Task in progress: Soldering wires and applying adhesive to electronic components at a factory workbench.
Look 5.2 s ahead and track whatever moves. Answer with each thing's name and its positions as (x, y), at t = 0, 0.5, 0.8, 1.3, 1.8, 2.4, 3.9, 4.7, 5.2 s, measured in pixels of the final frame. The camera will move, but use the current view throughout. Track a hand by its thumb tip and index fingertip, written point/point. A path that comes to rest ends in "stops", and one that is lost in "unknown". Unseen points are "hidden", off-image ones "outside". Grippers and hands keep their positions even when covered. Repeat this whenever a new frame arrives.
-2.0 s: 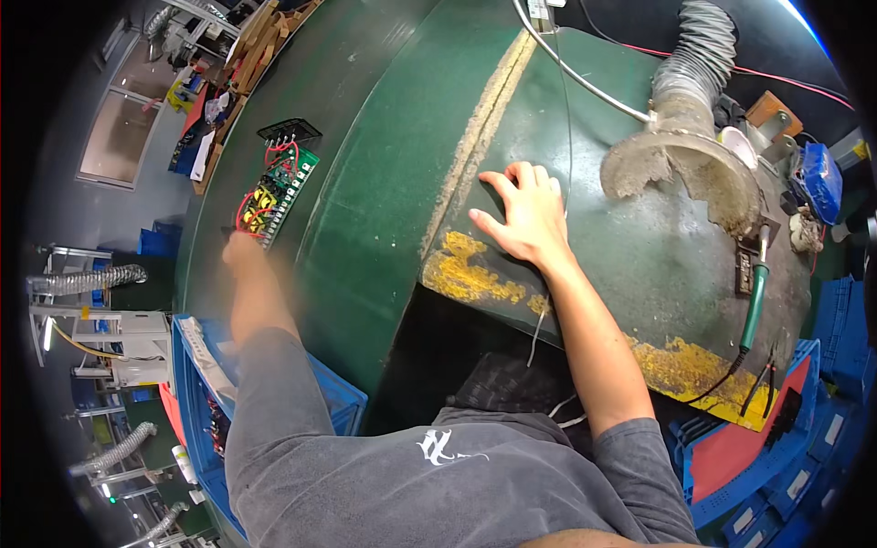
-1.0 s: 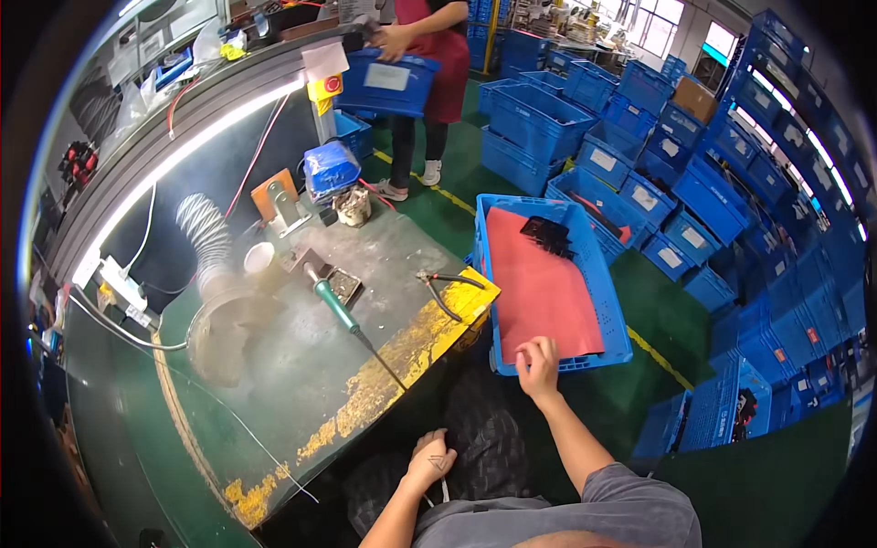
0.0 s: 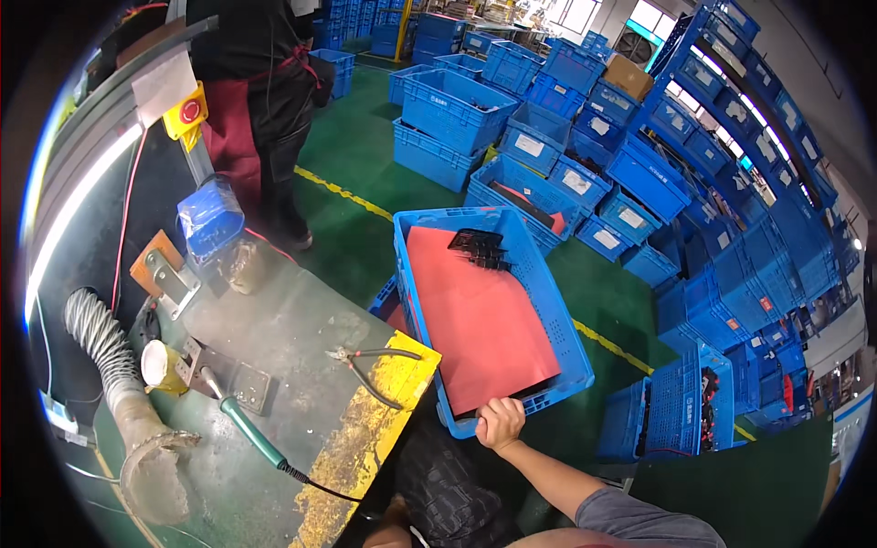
left hand: (432, 465)/(429, 468) (433, 463)/(431, 468) (426, 453)/(425, 459) (405, 460)/(408, 466) (400, 458)/(405, 465) (389, 468)/(398, 476) (407, 469)/(406, 473) (405, 475)/(409, 477) (390, 429)/(400, 433)

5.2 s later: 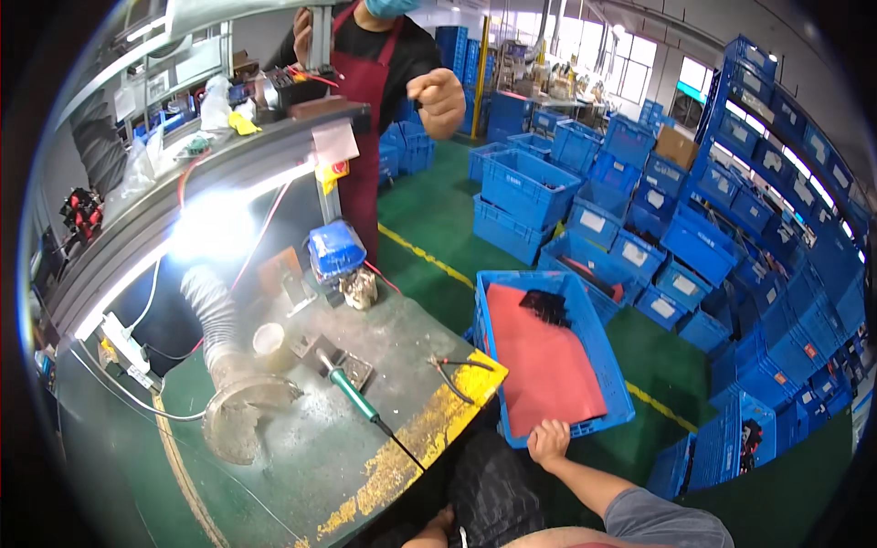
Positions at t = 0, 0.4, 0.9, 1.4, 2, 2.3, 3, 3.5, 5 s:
left hand: (448, 453)/(456, 460) (458, 463)/(460, 467) (440, 498)/(435, 501) outside unknown
right hand: (532, 433)/(537, 434) (532, 433)/(536, 435) (535, 417)/(542, 415) (498, 377)/(507, 376) (538, 418)/(541, 413) (534, 428)/(538, 425) (530, 430)/(534, 426) (532, 427)/(538, 423) (536, 424)/(542, 424)

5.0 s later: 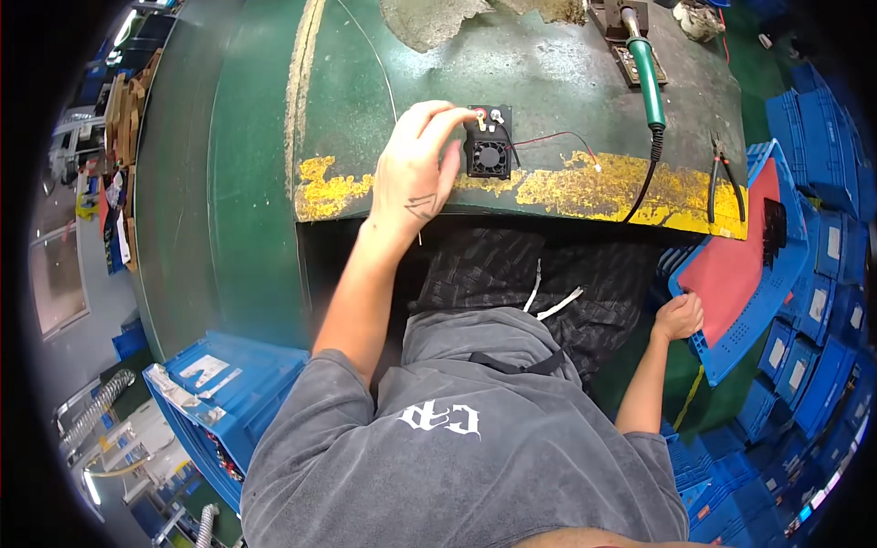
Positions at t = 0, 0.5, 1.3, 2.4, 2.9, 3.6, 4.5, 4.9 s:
black panel with small fan and terminals: (489, 141) (485, 145) (497, 125) (477, 123) (475, 121) (484, 101) (467, 90) (467, 90)
black-handled cutting pliers: (722, 179) (722, 179) (724, 181) (581, 94) (514, 39) (493, 33) stops
silver solder wire: (389, 93) (389, 93) (389, 93) (389, 93) (389, 93) (389, 93) (389, 93) (408, 157)
left hand: (453, 144)/(469, 109) (466, 138)/(488, 119) (488, 120)/(479, 120) (474, 130)/(472, 128) (479, 129)/(475, 126) (475, 112)/(471, 102) (395, 183)/(408, 157) (416, 223)/(420, 203)
right hand: (686, 291)/(686, 296) (685, 291)/(683, 296) (744, 222)/(749, 214) (587, 133)/(595, 135) (545, 57)/(556, 48) (551, 147)/(551, 134) (693, 203)/(697, 174) (650, 113)/(649, 68)

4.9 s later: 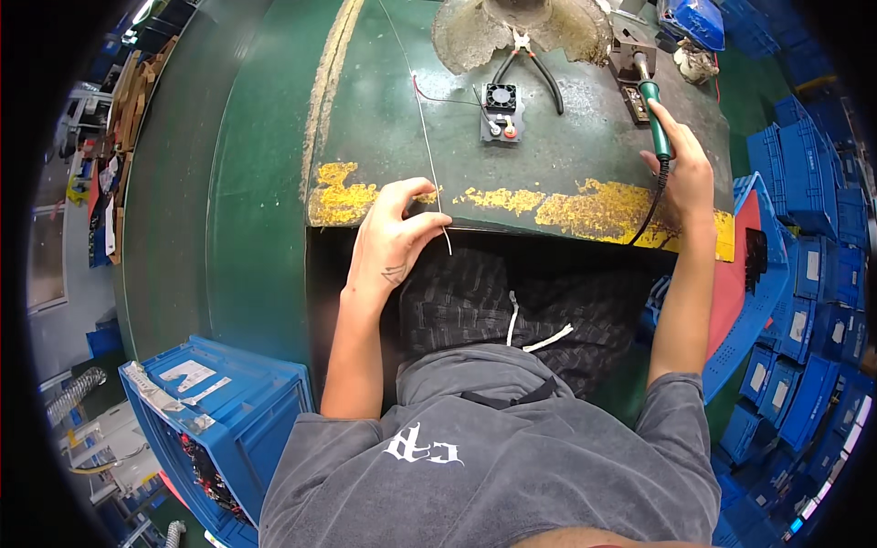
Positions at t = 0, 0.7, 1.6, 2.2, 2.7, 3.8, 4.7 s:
green-handled soldering iron: (652, 107) (687, 133) (728, 173) (635, 180) (614, 175) stops
silver solder wire: (433, 173) (374, 176) (377, 171) (378, 165) stops
left hand: (436, 238)/(443, 218) (460, 190)/(463, 175) (430, 184)/(463, 149) (438, 156)/(464, 130) (439, 154)/(456, 139) (449, 149)/(464, 136) (450, 148)/(466, 135)
right hand: (654, 147)/(657, 107) (702, 170)/(698, 136) (760, 221)/(745, 186) (683, 212)/(659, 185) (669, 203)/(640, 178) (661, 207)/(635, 183) (658, 209)/(634, 185)

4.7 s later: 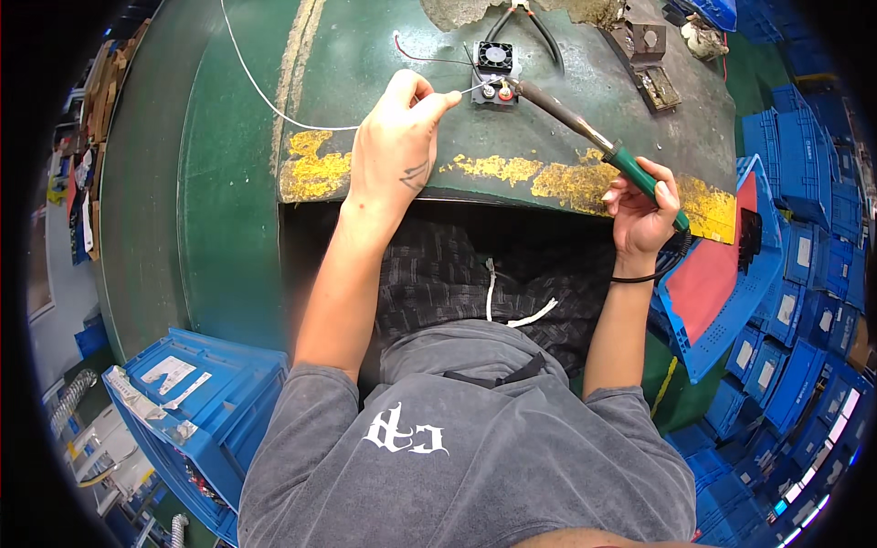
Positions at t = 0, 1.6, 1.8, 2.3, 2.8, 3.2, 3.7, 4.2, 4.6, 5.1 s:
silver solder wire: (352, 127) (355, 128) (356, 128) (358, 124) (334, 141) (341, 134) (333, 139) (334, 137) (333, 135) (338, 130)
left hand: (437, 111)/(455, 97) (443, 111)/(458, 97) (445, 110)/(460, 97) (447, 107)/(463, 94) (410, 115)/(410, 103) (414, 128)/(410, 120) (409, 129)/(398, 116) (410, 126)/(398, 112) (405, 125)/(401, 118) (405, 128)/(411, 116)

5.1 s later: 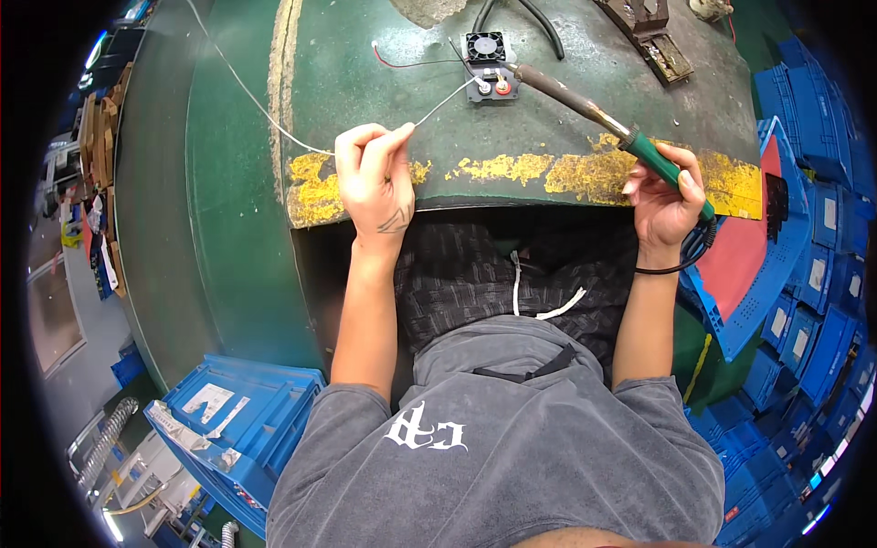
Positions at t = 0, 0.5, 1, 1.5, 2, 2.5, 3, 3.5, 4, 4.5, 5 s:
green-handled soldering iron: (629, 138) (627, 121) (633, 113) (631, 113) (631, 113) (629, 112) (630, 114) (633, 114) (644, 116) (638, 107) (636, 105)
left hand: (403, 139)/(406, 126) (407, 138)/(418, 112) (409, 132)/(423, 108) (416, 134)/(426, 108) (418, 130)/(428, 104) (414, 129)/(421, 109) (389, 145)/(383, 135) stops
right hand: (687, 174)/(659, 143) (693, 152)/(655, 124) (704, 134)/(662, 112) (703, 134)/(662, 112) (703, 136)/(661, 112) (702, 134)/(660, 112) (698, 135)/(661, 116) (702, 135)/(665, 113) (712, 143)/(674, 116) (712, 129)/(671, 106) (710, 126)/(668, 104)

